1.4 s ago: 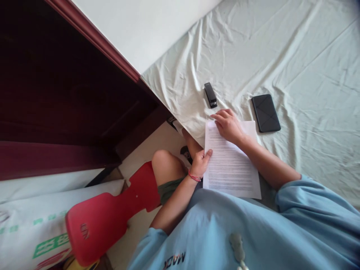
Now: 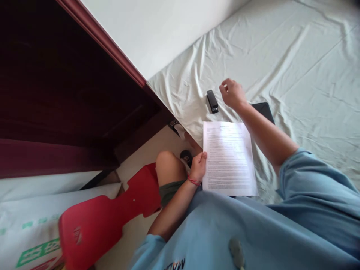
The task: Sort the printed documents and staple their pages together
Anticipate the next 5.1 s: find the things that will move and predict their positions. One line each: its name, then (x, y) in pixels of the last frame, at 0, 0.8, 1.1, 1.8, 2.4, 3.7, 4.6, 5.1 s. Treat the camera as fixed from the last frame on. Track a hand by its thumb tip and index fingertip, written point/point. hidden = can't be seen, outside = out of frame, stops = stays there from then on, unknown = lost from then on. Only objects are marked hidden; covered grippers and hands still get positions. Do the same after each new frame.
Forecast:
stack of printed documents: (228, 158) (226, 154) (226, 153) (227, 153) (227, 152) (215, 153) (226, 144) (225, 148)
black stapler: (212, 101) (209, 108) (206, 108) (205, 110) (205, 113) (209, 105) stops
left hand: (207, 152)/(208, 161) (206, 146)/(210, 152) (205, 146)/(209, 153) (206, 146)/(209, 154) (206, 146)/(211, 153) (197, 163)/(203, 164) (198, 151)/(196, 159) (203, 151)/(199, 149)
right hand: (220, 87)/(220, 86) (203, 101)/(204, 96) (201, 103)/(202, 99) (191, 101)/(193, 96) (192, 105)/(193, 105) (234, 145)/(228, 146) (244, 136)/(240, 136) (241, 139)/(239, 139)

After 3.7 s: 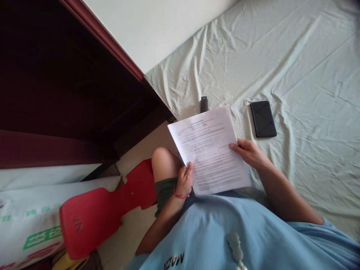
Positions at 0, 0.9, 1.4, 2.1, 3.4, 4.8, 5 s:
stack of printed documents: (211, 152) (223, 143) (221, 147) (223, 142) (223, 145) (225, 143) (226, 143)
left hand: (192, 162)/(198, 162) (194, 150)/(192, 157) (199, 149)/(196, 147) (190, 150)/(187, 147) (195, 144)/(193, 149) (199, 147)/(194, 140) (200, 149)/(195, 140)
right hand: (229, 145)/(224, 145) (242, 135)/(237, 135) (238, 138)/(237, 138) (245, 134)/(244, 131) (240, 137)/(238, 135) (246, 135)/(244, 137) (245, 135)/(244, 136)

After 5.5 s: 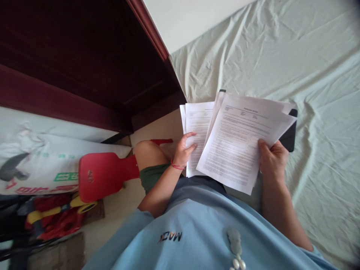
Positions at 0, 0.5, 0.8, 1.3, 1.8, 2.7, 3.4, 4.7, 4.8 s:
stack of printed documents: (232, 143) (231, 144) (231, 143) (230, 144) (230, 144) (229, 147) (226, 149) (235, 145) (235, 145)
left hand: (198, 144)/(196, 135) (195, 146)/(194, 137) (195, 145)/(194, 137) (199, 140)/(203, 138) (205, 140)/(201, 142) (202, 139)/(199, 142) (201, 137)/(198, 142) stops

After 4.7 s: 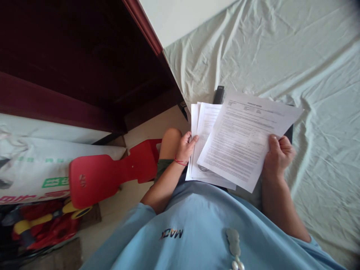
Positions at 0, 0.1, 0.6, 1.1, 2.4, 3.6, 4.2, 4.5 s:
stack of printed documents: (235, 143) (235, 143) (234, 144) (232, 145) (226, 151) (260, 102) (256, 116) (248, 97)
left hand: (199, 136)/(196, 138) (199, 136)/(196, 138) (199, 137)/(196, 138) (200, 137)/(195, 136) (200, 136)/(203, 138) (216, 121)/(218, 97) (215, 126)/(216, 108) (214, 125)/(215, 108)
right hand: (272, 135)/(270, 143) (271, 135)/(268, 142) (269, 135)/(266, 143) (265, 136)/(263, 143) (250, 139)/(255, 148) (272, 126)/(281, 101) (278, 123)/(269, 109) (262, 122)/(260, 102)

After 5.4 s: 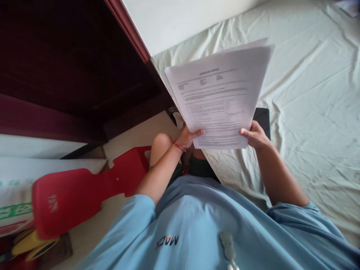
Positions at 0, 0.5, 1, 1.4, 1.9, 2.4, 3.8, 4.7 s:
stack of printed documents: (219, 103) (217, 125) (213, 138) (221, 147) (224, 154) (226, 157) stops
left hand: (206, 132)/(206, 122) (202, 131)/(205, 129) (201, 141)/(202, 139) (206, 141)/(208, 135) (218, 145)/(217, 143) (220, 150)/(218, 146) (216, 137)/(215, 138) (214, 137)/(214, 139)
right hand: (236, 133)/(229, 126) (229, 142)/(226, 139) (232, 145)/(229, 146) (235, 149)/(232, 147) (219, 131)/(213, 125) (209, 125)/(205, 122) (204, 124)/(199, 124) (204, 122)/(201, 123)

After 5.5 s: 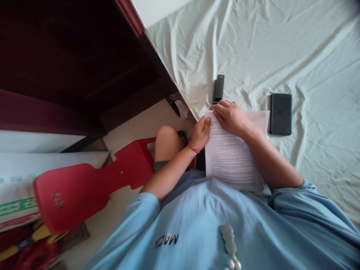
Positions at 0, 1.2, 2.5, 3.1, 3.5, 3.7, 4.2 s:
stack of printed documents: (234, 150) (231, 147) (219, 137) (221, 138) (229, 145) (229, 145) (234, 145)
left hand: (214, 116)/(211, 126) (215, 134)/(212, 138) (206, 144)/(207, 142) (208, 146)/(206, 139) (215, 150)/(214, 145) (211, 141)/(214, 145) (206, 116)/(202, 122)
right hand: (214, 113)/(209, 113) (226, 108)/(224, 113) (245, 143)/(244, 140) (243, 141)/(239, 150) (250, 135)/(242, 141) (246, 137)/(244, 144) (250, 137)/(248, 143)

